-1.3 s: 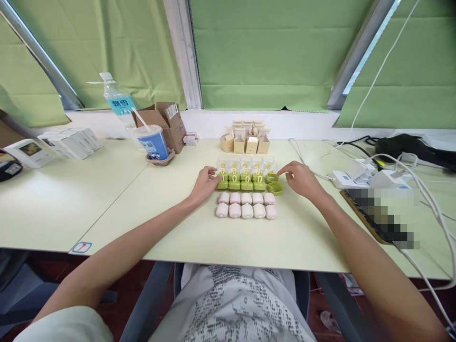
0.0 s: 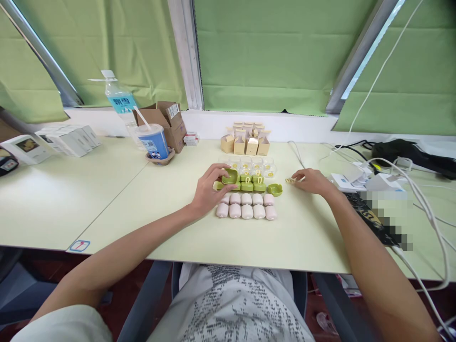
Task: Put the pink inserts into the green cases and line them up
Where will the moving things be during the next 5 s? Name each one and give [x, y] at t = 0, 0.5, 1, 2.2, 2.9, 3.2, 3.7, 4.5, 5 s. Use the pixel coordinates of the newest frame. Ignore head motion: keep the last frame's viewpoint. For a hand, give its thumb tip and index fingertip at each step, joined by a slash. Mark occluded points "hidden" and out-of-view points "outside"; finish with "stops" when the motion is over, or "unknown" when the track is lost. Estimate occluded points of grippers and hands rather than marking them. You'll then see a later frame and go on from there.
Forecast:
green case: [229, 177] [233, 181] [236, 187] [243, 183] [243, 181] [244, 180] [243, 183] [248, 187] [242, 188]
small yellow loop: [291, 180] [276, 166] [240, 191] [241, 188] [242, 186] [243, 185] [245, 187] hidden hidden
left hand: [237, 184]/[227, 181] [239, 188]/[234, 178] [244, 198]/[242, 180] [238, 191]/[242, 179] [242, 193]/[239, 180] [244, 194]/[237, 183] [244, 195]/[238, 185] [243, 196]/[248, 186] [236, 188]/[241, 189]
right hand: [297, 182]/[293, 180] [277, 168]/[275, 169] [242, 191]/[239, 189] [246, 190]/[240, 188] [247, 188]/[241, 186] [249, 187]/[241, 186] [247, 188]/[242, 187] [250, 186]/[245, 194] [245, 195]/[239, 182]

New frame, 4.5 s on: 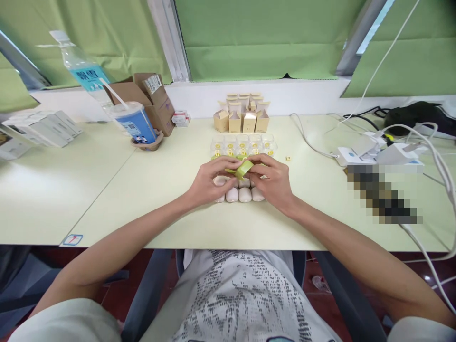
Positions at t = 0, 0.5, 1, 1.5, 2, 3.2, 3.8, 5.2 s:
green case: [244, 169] [237, 171] [247, 177] [248, 172] [288, 144] [267, 159] [268, 156] [270, 160]
small yellow loop: hidden hidden hidden [236, 173] hidden [268, 151] [269, 147] [270, 152]
left hand: [238, 180]/[243, 168] [230, 171]/[236, 171] [236, 174]/[237, 177] [237, 172]/[234, 174] [205, 151]/[205, 149] [211, 162]/[210, 155] [211, 163]/[210, 155] [205, 157]/[205, 149]
right hand: [247, 168]/[240, 176] [241, 178]/[232, 164] [237, 182]/[235, 169] [236, 181]/[239, 166] [278, 143]/[285, 139] [268, 156]/[271, 151] [271, 151]/[270, 151] [283, 168]/[284, 170]

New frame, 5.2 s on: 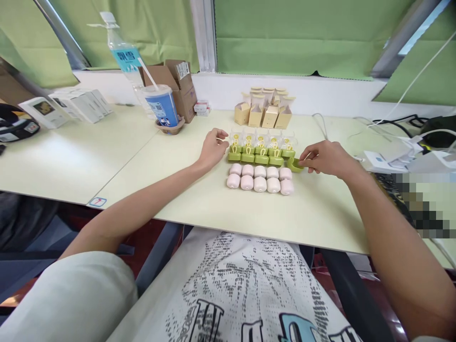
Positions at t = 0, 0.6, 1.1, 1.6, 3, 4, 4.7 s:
green case: [295, 164] [259, 167] [247, 149] [252, 164] [255, 165] [256, 162] [258, 169]
small yellow loop: hidden hidden [284, 143] [255, 165] hidden hidden hidden
left hand: [222, 144]/[224, 136] [266, 178]/[272, 156] [256, 163]/[258, 131] [258, 175]/[268, 150] [265, 184]/[264, 152] [264, 185]/[263, 130] [264, 190]/[271, 137]
right hand: [301, 163]/[302, 164] [258, 157]/[267, 157] [280, 146]/[277, 138] [259, 165]/[254, 172] [259, 164]/[255, 172] [265, 167]/[253, 172] [265, 168]/[254, 176]

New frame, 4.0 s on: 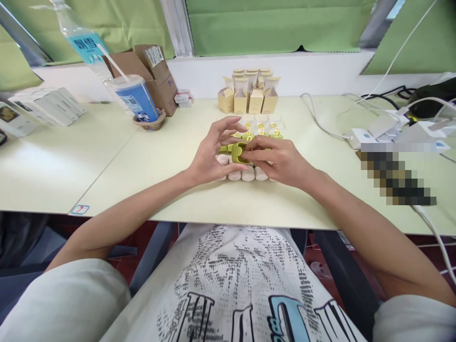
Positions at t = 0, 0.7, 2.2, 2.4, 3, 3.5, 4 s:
green case: [239, 153] [243, 159] [249, 160] [247, 157] [274, 127] [278, 148] [277, 147]
left hand: [249, 176]/[241, 117] [250, 180]/[251, 124] [237, 150]/[239, 155] [235, 147]/[237, 152] [223, 134]/[220, 123] [212, 138]/[211, 133] [212, 139]/[213, 132]
right hand: [250, 157]/[238, 163] [251, 157]/[241, 167] [247, 160]/[246, 155] [243, 158]/[244, 153] [270, 130]/[279, 125] [273, 153]/[286, 137] [275, 150]/[281, 136]

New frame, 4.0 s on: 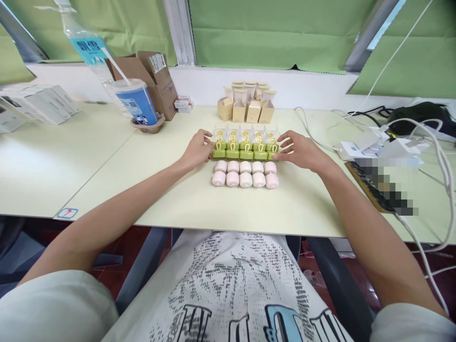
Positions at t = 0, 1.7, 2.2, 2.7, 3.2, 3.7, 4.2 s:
pink insert: [219, 179] [219, 179] [219, 179] [219, 179] [219, 179] [217, 180] [258, 134]
left hand: [211, 144]/[212, 137] [155, 243]/[159, 227] [149, 267]/[155, 267] unknown
right hand: [272, 158]/[277, 144] [313, 261]/[305, 252] unknown

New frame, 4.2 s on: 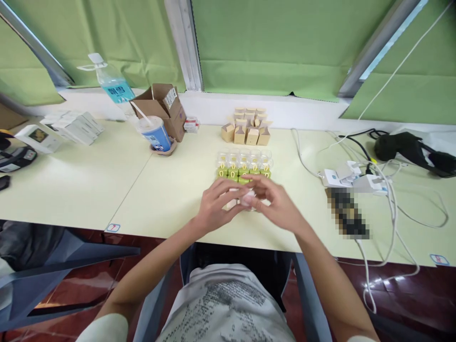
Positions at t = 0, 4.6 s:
pink insert: [246, 198] [310, 121]
left hand: [251, 203]/[250, 193] [209, 174]/[218, 170]
right hand: [240, 201]/[239, 183] [293, 119]/[295, 118]

